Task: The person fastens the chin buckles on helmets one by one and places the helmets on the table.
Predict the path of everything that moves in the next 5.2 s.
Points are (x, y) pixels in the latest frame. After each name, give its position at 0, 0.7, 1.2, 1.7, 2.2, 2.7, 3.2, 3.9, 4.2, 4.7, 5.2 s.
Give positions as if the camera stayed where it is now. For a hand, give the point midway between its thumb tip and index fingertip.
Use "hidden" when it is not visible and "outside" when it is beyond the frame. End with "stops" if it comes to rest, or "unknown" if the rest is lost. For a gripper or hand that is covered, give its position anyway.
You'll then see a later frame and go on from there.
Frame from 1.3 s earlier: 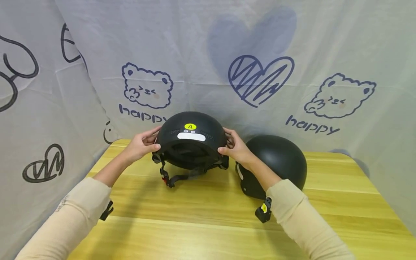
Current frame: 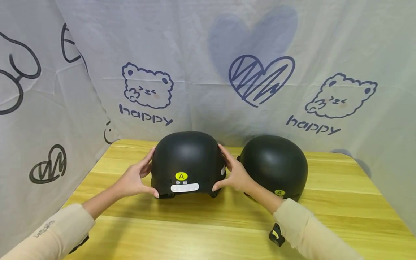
black helmet: (188, 164) (187, 174) (188, 174) (189, 171) (190, 167) stops
left hand: (159, 168) (159, 179) (161, 178) (163, 174) (164, 171) (164, 169) (169, 150) (200, 149) (214, 151) (238, 159) (252, 165)
right hand: (214, 162) (210, 180) (209, 180) (209, 177) (208, 174) (209, 170) (228, 164) (262, 163) (274, 166) (287, 170) (295, 171)

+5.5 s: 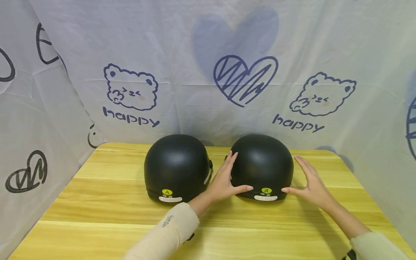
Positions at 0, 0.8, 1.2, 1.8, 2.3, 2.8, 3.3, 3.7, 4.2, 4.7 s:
black helmet: (261, 168) (261, 168) (261, 168) (260, 168) (261, 169) (263, 168) (265, 161) (267, 156) (267, 153) (267, 150)
left hand: (241, 167) (239, 169) (237, 170) (237, 170) (236, 170) (237, 166) (238, 158) (239, 152) (238, 147) (235, 136)
right hand: (283, 170) (280, 173) (280, 173) (280, 173) (281, 174) (285, 172) (290, 164) (292, 157) (294, 150) (296, 148)

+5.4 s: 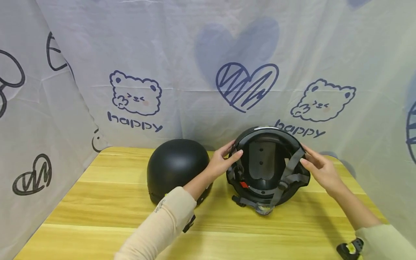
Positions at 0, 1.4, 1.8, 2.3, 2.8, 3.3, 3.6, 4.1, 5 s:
left hand: (236, 143) (236, 156) (234, 153) (233, 151) (237, 152) (239, 147) (248, 149) (246, 159) (244, 161)
right hand: (296, 150) (293, 159) (292, 158) (292, 158) (296, 160) (298, 160) (300, 159) (304, 159) (262, 221)

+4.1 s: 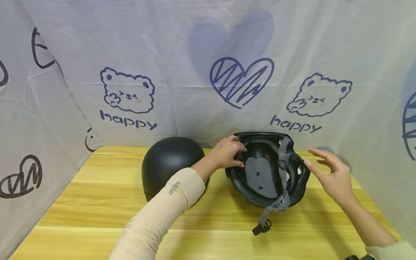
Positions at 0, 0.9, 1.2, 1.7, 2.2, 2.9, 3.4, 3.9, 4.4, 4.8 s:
black helmet: (268, 170) (267, 170) (266, 169) (263, 169) (260, 168) (259, 169) (259, 170) (264, 171) (267, 171) (268, 171)
left hand: (242, 156) (240, 158) (237, 159) (236, 158) (231, 159) (230, 161) (232, 160) (237, 153) (240, 150) (244, 146)
right hand: (300, 156) (257, 220) (250, 231) (248, 220) (247, 214) (245, 220) (244, 221) (247, 214) (254, 203) (257, 197)

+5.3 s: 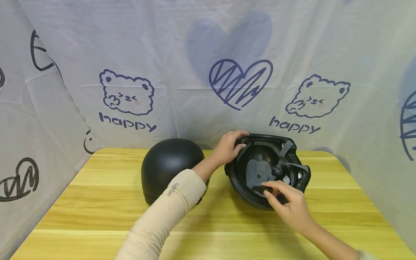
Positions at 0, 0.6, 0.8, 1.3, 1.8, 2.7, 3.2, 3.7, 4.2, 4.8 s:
right hand: (259, 186) (266, 168) (267, 165) (267, 161) (268, 155) (264, 145) (261, 143) (260, 143) stops

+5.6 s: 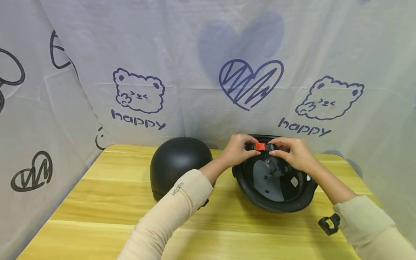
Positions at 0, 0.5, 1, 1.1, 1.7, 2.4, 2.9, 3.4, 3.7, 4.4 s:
left hand: (256, 148) (255, 148) (258, 149) (258, 148) (255, 142) (244, 146) stops
right hand: (266, 147) (264, 147) (263, 149) (263, 148) (268, 145) (268, 155) (272, 152) (292, 146) (300, 150) (299, 155)

